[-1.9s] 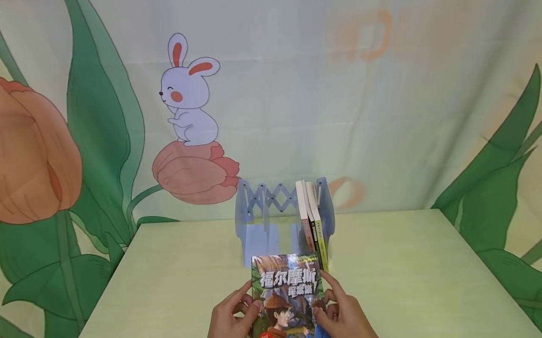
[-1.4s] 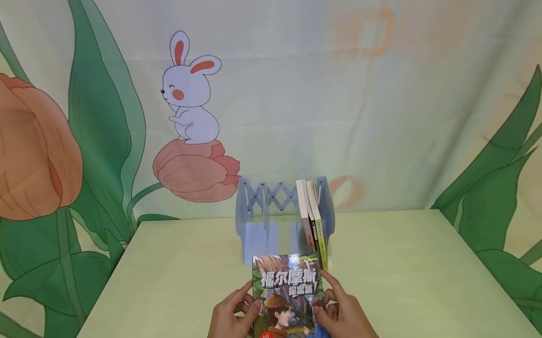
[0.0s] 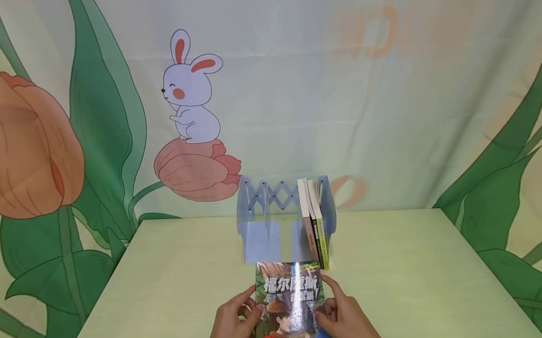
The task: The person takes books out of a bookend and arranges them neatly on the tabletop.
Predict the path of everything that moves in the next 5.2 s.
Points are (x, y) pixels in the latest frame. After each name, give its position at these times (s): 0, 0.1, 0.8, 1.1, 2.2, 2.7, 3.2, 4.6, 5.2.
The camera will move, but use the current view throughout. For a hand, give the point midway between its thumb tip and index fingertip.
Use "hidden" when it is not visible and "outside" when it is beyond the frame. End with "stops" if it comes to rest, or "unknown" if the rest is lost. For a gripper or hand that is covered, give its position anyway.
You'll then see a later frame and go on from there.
left hand: (256, 280) (256, 281) (258, 286) (259, 288) (258, 293) (258, 292) (257, 284) (279, 267) unknown
right hand: (305, 278) (305, 279) (305, 282) (305, 283) (306, 290) (304, 287) (302, 282) (303, 282) (307, 279)

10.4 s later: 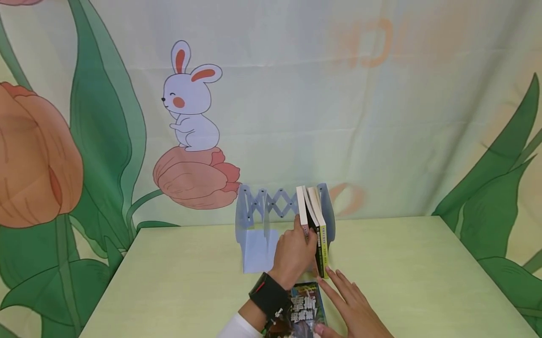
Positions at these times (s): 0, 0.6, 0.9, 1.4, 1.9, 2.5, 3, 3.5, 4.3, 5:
peach and white paperback book: (304, 228) (304, 228) (304, 226) (302, 222) (301, 216) (300, 211) (300, 206) (299, 202) (296, 197) (291, 191)
left hand: (295, 216) (295, 216) (294, 214) (294, 209) (292, 203) (292, 198) (290, 194) (290, 192) (286, 188) (277, 189)

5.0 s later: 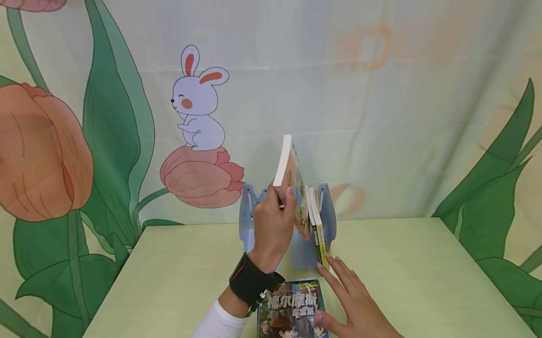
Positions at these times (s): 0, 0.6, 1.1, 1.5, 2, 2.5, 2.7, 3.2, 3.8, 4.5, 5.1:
peach and white paperback book: (294, 190) (286, 184) (286, 184) (285, 184) (283, 191) (281, 203) (280, 211) (278, 223) (281, 236) (285, 256) (287, 262)
left hand: (281, 187) (271, 187) (268, 189) (266, 192) (257, 198) (252, 210) (251, 215) (247, 222) (248, 227) stops
right hand: (305, 272) (304, 268) (306, 267) (307, 265) (310, 261) (310, 253) (311, 251) (309, 245) (309, 240) (306, 238) (300, 240)

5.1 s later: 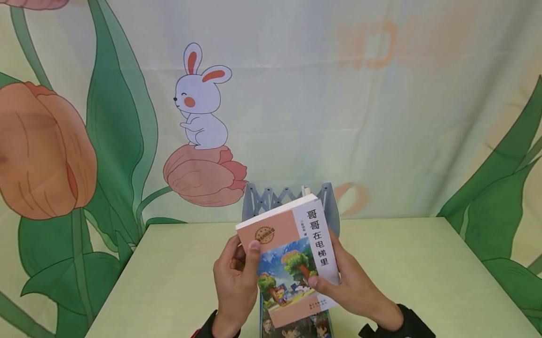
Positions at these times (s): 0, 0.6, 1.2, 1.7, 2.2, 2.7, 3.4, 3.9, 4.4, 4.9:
peach and white paperback book: (290, 261) (290, 264) (291, 264) (292, 266) (296, 262) (296, 266) (300, 276) (300, 283) (299, 291) (300, 297)
left hand: (253, 229) (252, 227) (254, 229) (257, 230) (263, 246) (263, 247) (264, 252) (264, 255) (266, 262) (265, 267)
right hand: (303, 239) (310, 238) (312, 239) (316, 241) (320, 238) (318, 241) (316, 250) (313, 255) (313, 261) (312, 269)

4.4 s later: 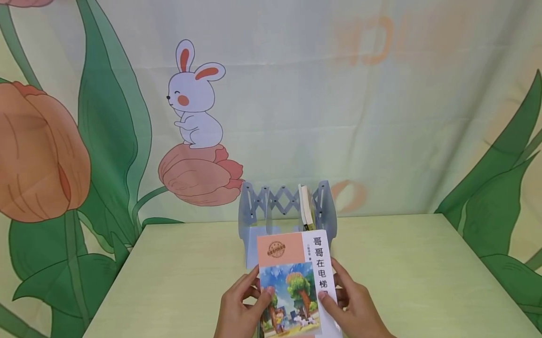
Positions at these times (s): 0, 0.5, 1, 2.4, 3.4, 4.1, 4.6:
peach and white paperback book: (296, 290) (297, 296) (296, 298) (296, 306) (293, 310) stops
left hand: (262, 261) (262, 267) (263, 270) (264, 280) (263, 289) (263, 293) (263, 295)
right hand: (310, 260) (309, 268) (309, 270) (305, 278) (303, 289) (304, 293) (303, 297)

